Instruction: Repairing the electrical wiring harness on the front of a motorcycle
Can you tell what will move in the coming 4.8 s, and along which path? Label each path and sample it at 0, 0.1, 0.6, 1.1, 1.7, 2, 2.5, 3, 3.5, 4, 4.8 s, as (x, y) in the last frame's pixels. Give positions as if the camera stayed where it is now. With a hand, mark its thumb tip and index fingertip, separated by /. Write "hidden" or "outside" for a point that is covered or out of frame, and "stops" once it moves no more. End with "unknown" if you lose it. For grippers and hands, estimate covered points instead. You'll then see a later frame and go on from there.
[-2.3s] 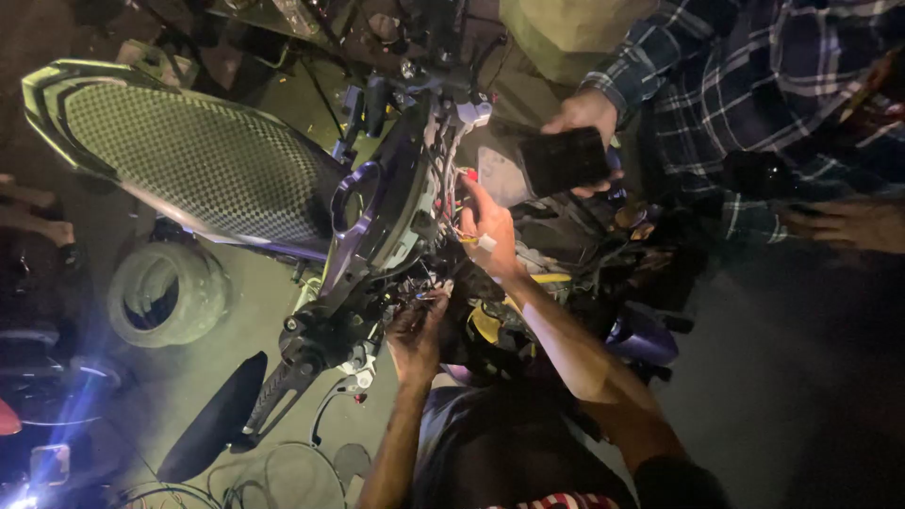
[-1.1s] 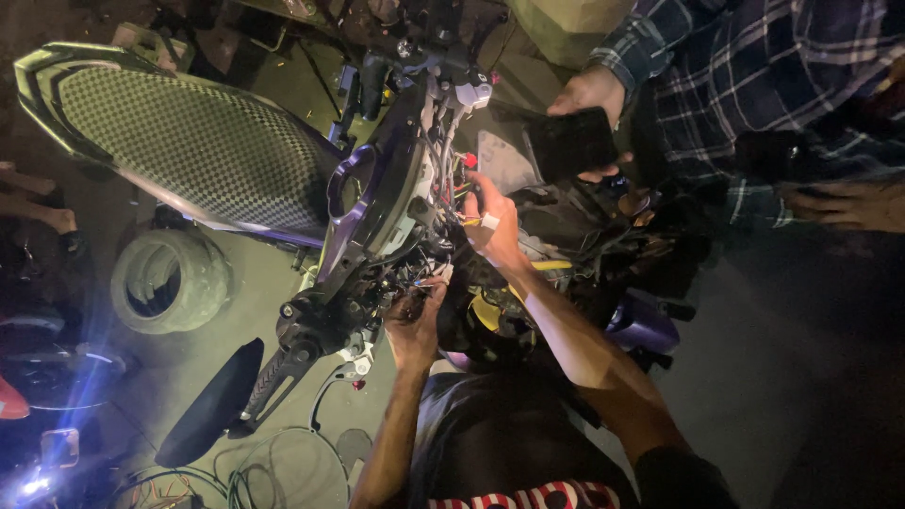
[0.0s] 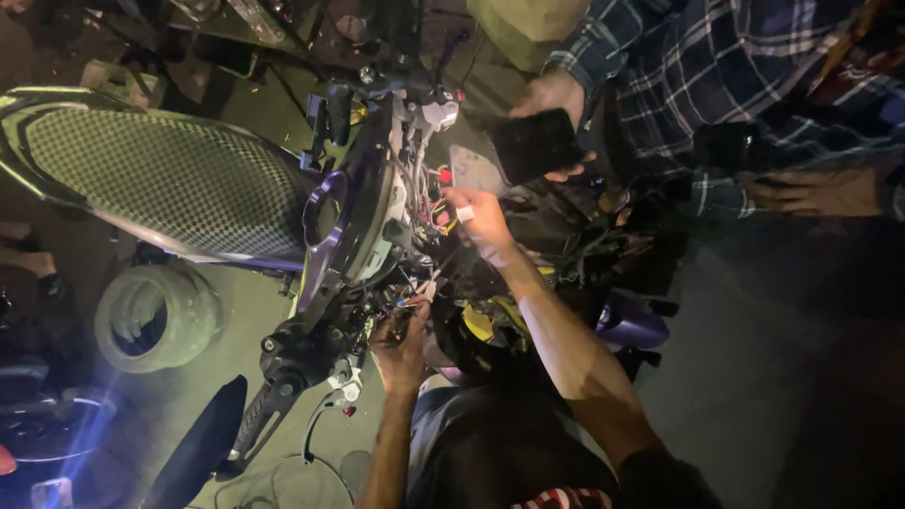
left hand: (427, 307)/(424, 302) (428, 304)/(427, 299) (428, 305)/(428, 304) (427, 302)/(426, 296) (426, 304)/(427, 301) (431, 302)/(430, 300) (418, 395)/(415, 381) (404, 425)/(406, 419) (412, 453)/(420, 451) (405, 428)/(416, 433) (402, 439)/(417, 443)

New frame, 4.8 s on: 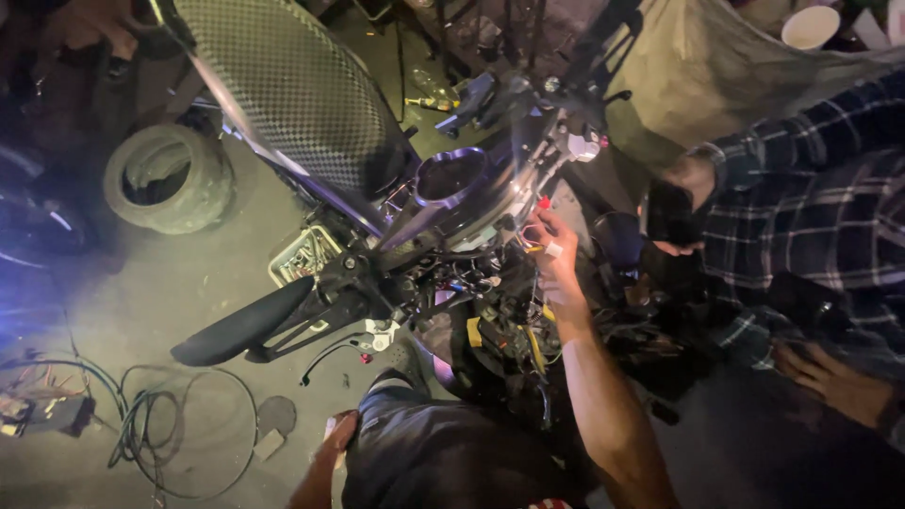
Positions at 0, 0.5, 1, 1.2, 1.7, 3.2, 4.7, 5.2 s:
left hand: (357, 409)/(366, 419) (365, 405)/(368, 403) (361, 406)/(357, 399) (385, 390)/(371, 373) (472, 291)/(468, 294) (467, 285)/(466, 294) (468, 293)/(468, 301) (466, 300)/(454, 292)
right hand: (530, 212)/(529, 209) (533, 214)/(528, 221) (547, 209)/(542, 218) (568, 240)/(575, 258) (477, 289)/(471, 272) (479, 284)/(468, 274) (479, 316)/(479, 310) (485, 297)/(487, 275)

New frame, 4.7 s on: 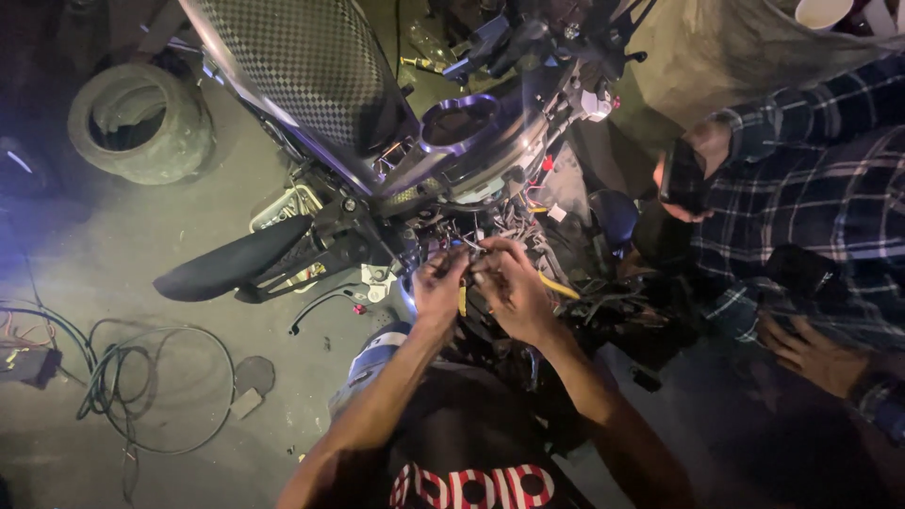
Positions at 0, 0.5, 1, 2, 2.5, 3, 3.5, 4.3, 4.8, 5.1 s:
left hand: (466, 252)/(465, 260) (463, 261)/(451, 251) (468, 245)/(462, 258) (473, 242)/(479, 239) (469, 235)/(472, 250) (467, 236)/(472, 241) (475, 229)/(476, 253) (484, 246)/(473, 250) (463, 247)/(455, 244) (468, 245)/(460, 244)
right hand: (478, 274)/(478, 269) (484, 257)/(487, 233) (487, 243)/(477, 238) (484, 240)/(469, 224) (480, 254)/(477, 253) (490, 267)/(491, 266) (481, 302)/(479, 300) (485, 251)/(484, 237) stops

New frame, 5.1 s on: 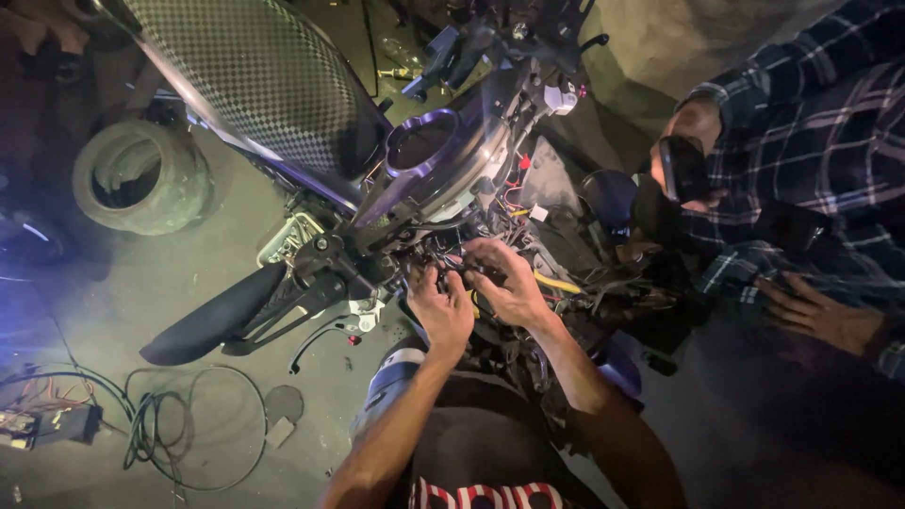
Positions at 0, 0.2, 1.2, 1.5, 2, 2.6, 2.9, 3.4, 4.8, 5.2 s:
left hand: (454, 261)/(446, 261) (448, 268)/(447, 268) (451, 270)/(450, 275) (457, 273)/(461, 291) (456, 267)/(458, 271) (464, 262)/(455, 263) (462, 264)/(452, 267) (471, 275)/(461, 268) (467, 267)/(446, 251) (462, 258)/(457, 255)
right hand: (467, 270)/(466, 248) (469, 273)/(470, 244) (532, 262)/(524, 219) (533, 308)/(541, 315) (466, 270)/(464, 254) (473, 275)/(472, 245) (481, 253)/(474, 242) (471, 256)/(471, 241) (497, 247)/(490, 244) (479, 288)/(478, 288)

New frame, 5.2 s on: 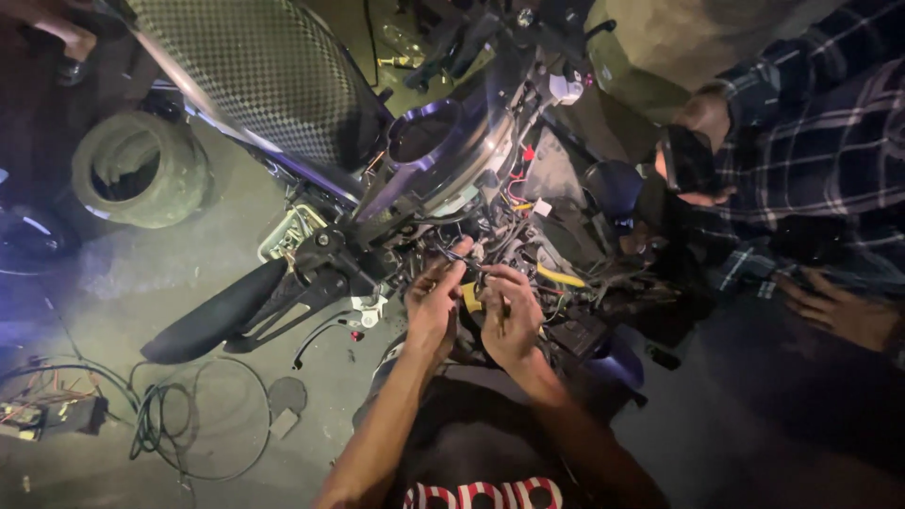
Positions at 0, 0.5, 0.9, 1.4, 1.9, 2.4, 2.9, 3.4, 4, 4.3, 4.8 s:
small yellow-handled screwdriver: hidden hidden hidden hidden hidden hidden (497, 336) (490, 338) (498, 295) stops
left hand: (469, 256)/(464, 252) (456, 262)/(463, 259) (475, 264)/(461, 254) (471, 264)/(464, 271) (472, 268)/(454, 274) (452, 265)/(457, 265) (454, 275)/(452, 264) (453, 280)/(443, 272) (464, 277)/(452, 277) (470, 277)/(458, 276) (442, 273)/(447, 281)
right hand: (487, 287)/(486, 287) (499, 363)/(490, 354) (728, 424)/(678, 393) (630, 446)/(633, 430) (472, 270)/(471, 259) (485, 226)/(483, 236) (473, 280)/(476, 268) (475, 280)/(480, 269) (464, 277)/(464, 261) (468, 285)/(468, 265) (471, 283)/(470, 272)

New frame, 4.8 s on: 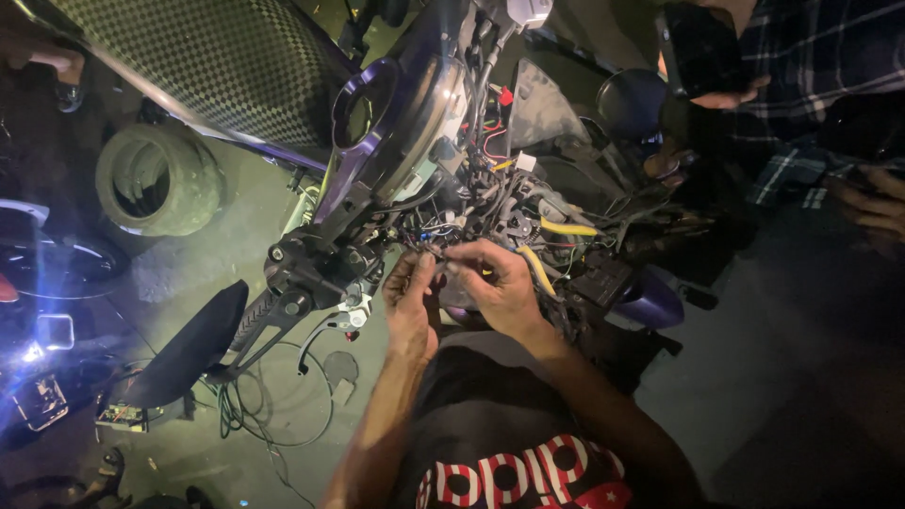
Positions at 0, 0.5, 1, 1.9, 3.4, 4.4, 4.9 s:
left hand: (421, 254)/(429, 261) (438, 253)/(434, 263) (453, 252)/(452, 248) (444, 233)/(441, 226) (431, 252)/(421, 261) (439, 257)/(412, 261) (438, 255)/(438, 249)
right hand: (449, 264)/(446, 251) (455, 252)/(450, 244) (430, 211)/(430, 202) (434, 215)/(423, 199) (440, 188)/(435, 197) (438, 240)/(450, 230) (430, 254)/(438, 250)

